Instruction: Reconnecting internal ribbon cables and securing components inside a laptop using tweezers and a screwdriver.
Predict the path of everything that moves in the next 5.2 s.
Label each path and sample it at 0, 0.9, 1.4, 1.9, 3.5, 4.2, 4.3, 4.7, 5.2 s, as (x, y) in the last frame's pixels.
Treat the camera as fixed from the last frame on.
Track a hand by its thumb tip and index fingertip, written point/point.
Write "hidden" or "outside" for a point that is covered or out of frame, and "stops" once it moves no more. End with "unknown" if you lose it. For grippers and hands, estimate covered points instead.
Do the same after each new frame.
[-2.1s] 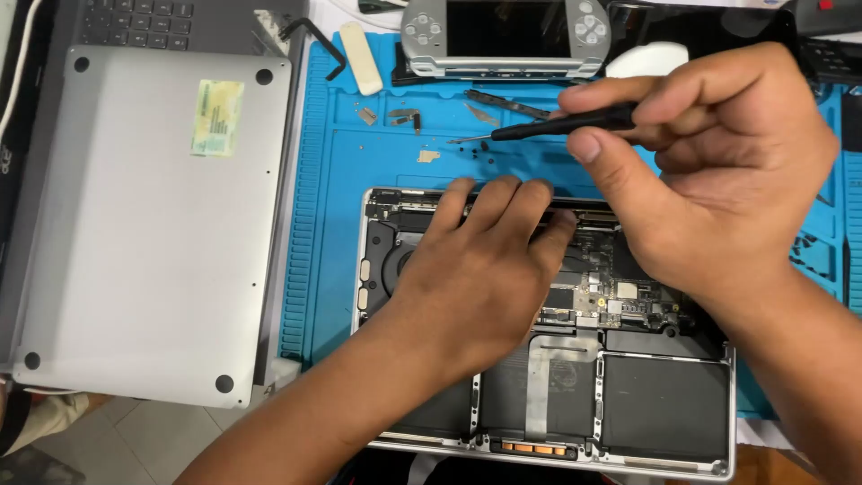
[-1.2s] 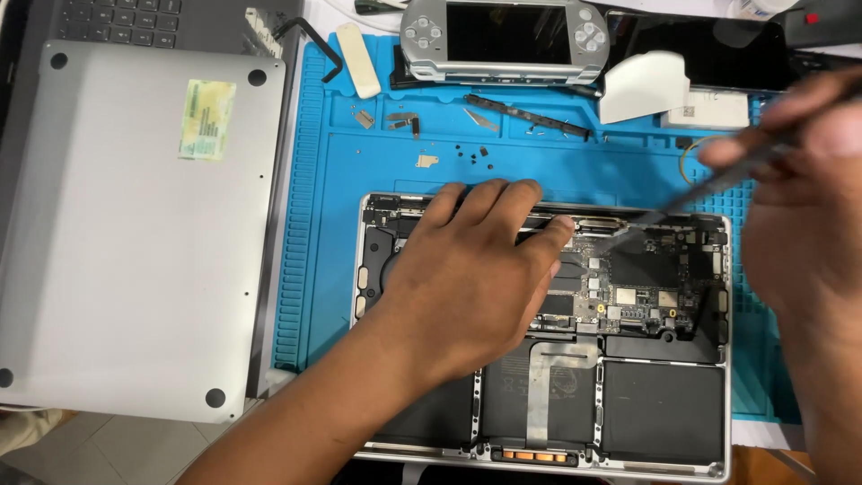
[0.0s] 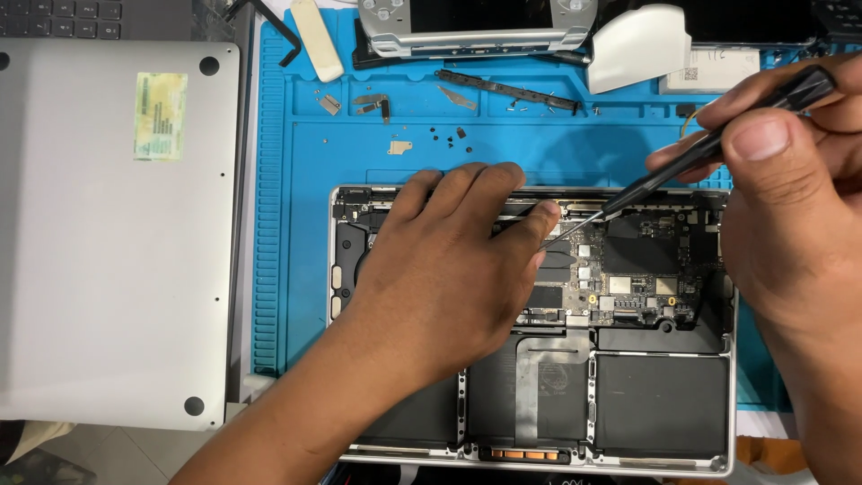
black screwdriver: (687, 160) (707, 211) (739, 167) (710, 160) hidden hidden (652, 170) (657, 161) (667, 170)
left hand: (533, 259)/(548, 210) (538, 260)/(550, 211) (543, 273)/(547, 211) (550, 275)/(551, 206) (545, 270)/(552, 202) (541, 274)/(552, 206) (544, 275)/(554, 207) (544, 291)/(560, 236) (552, 286)/(555, 210)
right hand: (748, 120)/(750, 94) (748, 204)/(734, 173) (807, 161)/(781, 108) (753, 156)/(838, 114) unknown

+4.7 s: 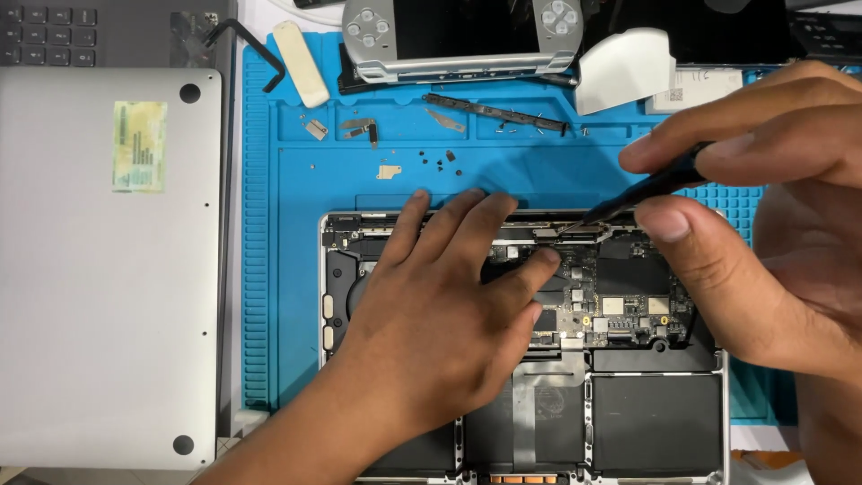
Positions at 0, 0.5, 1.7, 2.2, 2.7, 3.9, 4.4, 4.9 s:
black screwdriver: (644, 190) (654, 199) (675, 203) (722, 194) (733, 169) (700, 250) (691, 264) (690, 269)
left hand: (535, 315)/(549, 258) (543, 309)/(543, 233) (392, 294)/(391, 255) (278, 163)/(251, 177) (292, 152)/(242, 163) (496, 286)/(486, 285) stops
right hand: (651, 209)/(716, 168) (648, 214)/(730, 185) (678, 209)/(791, 164) (791, 204)/(749, 275) (820, 186)/(764, 150) (778, 257)/(791, 207) (767, 269)/(780, 223) (764, 271)/(776, 225)

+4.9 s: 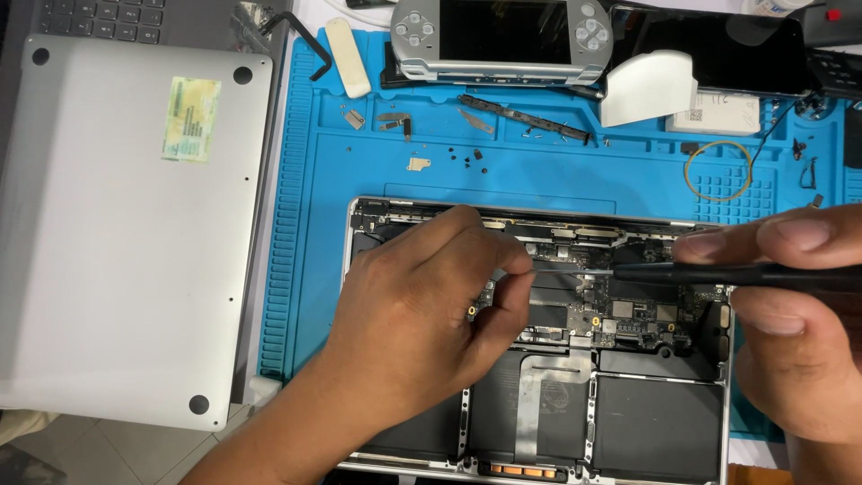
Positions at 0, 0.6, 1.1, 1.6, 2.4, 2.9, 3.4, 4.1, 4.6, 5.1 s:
black screwdriver: (700, 273) (701, 190) (663, 186) (642, 197) (659, 195) (642, 203) (638, 189) (752, 107) (732, 160) (687, 280)
left hand: (518, 272)/(512, 268) (490, 256)/(490, 220) (457, 241)/(468, 206) (429, 251)/(467, 201) (402, 259)/(447, 216) (419, 294)/(435, 268) (327, 152)/(339, 150) (341, 157)/(324, 158) (407, 275)/(408, 280) (425, 293)/(418, 290)
right hand: (771, 279)/(785, 236) (690, 212)/(798, 157) (658, 205)/(756, 152) (593, 240)/(716, 173) (616, 217)/(741, 175) (630, 217)/(705, 206) (642, 200)/(721, 166) (824, 78)/(806, 65) unknown

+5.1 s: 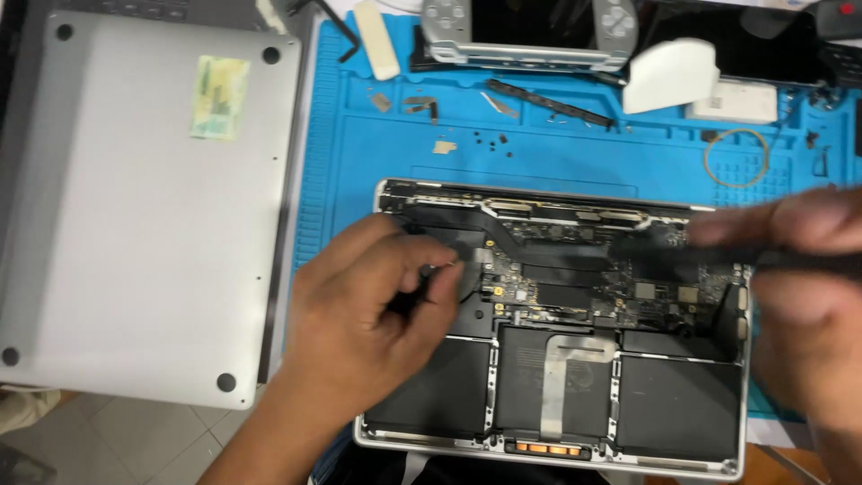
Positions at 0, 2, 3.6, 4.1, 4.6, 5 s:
black screwdriver: (700, 256) (713, 170) (713, 170) (713, 170) (713, 170) (698, 159)

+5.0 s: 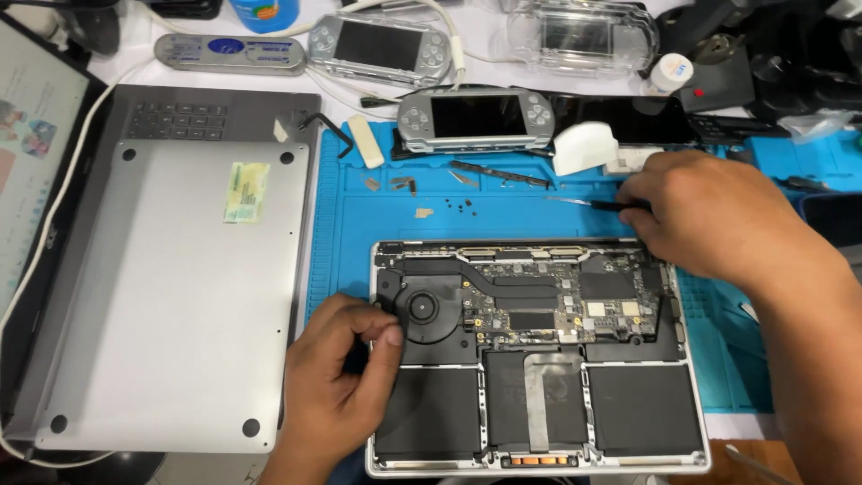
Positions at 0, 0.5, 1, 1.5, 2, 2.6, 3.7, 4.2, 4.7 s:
black screwdriver: (616, 206) (579, 237) (536, 296) (529, 298) (492, 289) (528, 184) (523, 191) stops
left hand: (391, 331)/(390, 332) (419, 326)/(411, 315) (433, 329)/(421, 318) (435, 328)/(422, 317) (426, 317)/(419, 309) (395, 294)/(399, 288) (403, 288)/(396, 279) (405, 286)/(399, 278) (395, 284)/(388, 275)
right hand: (635, 218)/(629, 206) (599, 253)/(593, 218) (551, 309)/(551, 280) (543, 312)/(548, 290) (516, 314)/(530, 262) (546, 206)/(566, 183) unknown

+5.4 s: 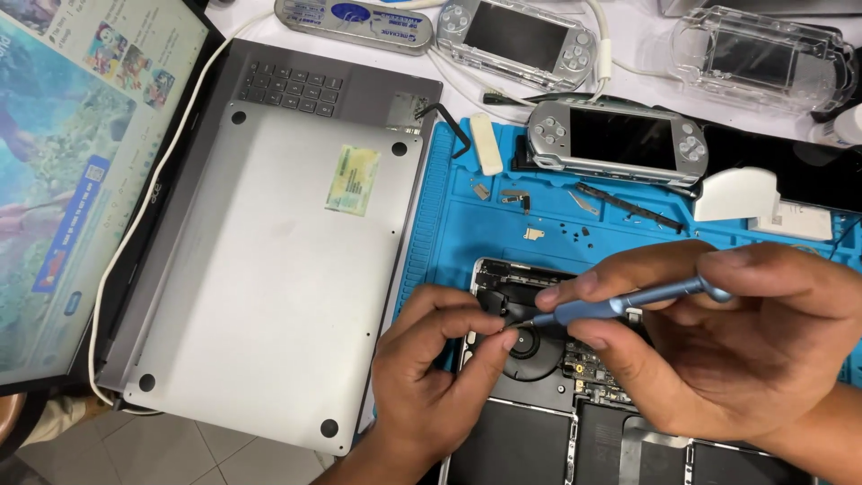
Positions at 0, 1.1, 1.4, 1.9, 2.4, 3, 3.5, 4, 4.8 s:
blue metal screwdriver: (620, 304) (588, 275) (549, 248) (541, 252) (520, 264) (513, 263) (519, 258) (532, 272) (511, 248)
left hand: (506, 333)/(498, 322) (510, 337)/(471, 299) (501, 332)/(467, 300) (503, 333)/(471, 297) (513, 330)/(501, 305) (526, 334)/(513, 297) (520, 334)/(507, 292) (509, 340)/(498, 299) (516, 279)/(508, 267)
right hand: (587, 332)/(710, 260) (585, 301)/(657, 235) (552, 272)/(571, 209) (547, 275)/(560, 216) (519, 293)/(531, 239) (511, 278)/(522, 248) (529, 258)/(516, 239) (541, 267)/(523, 248) (718, 245)/(713, 243)

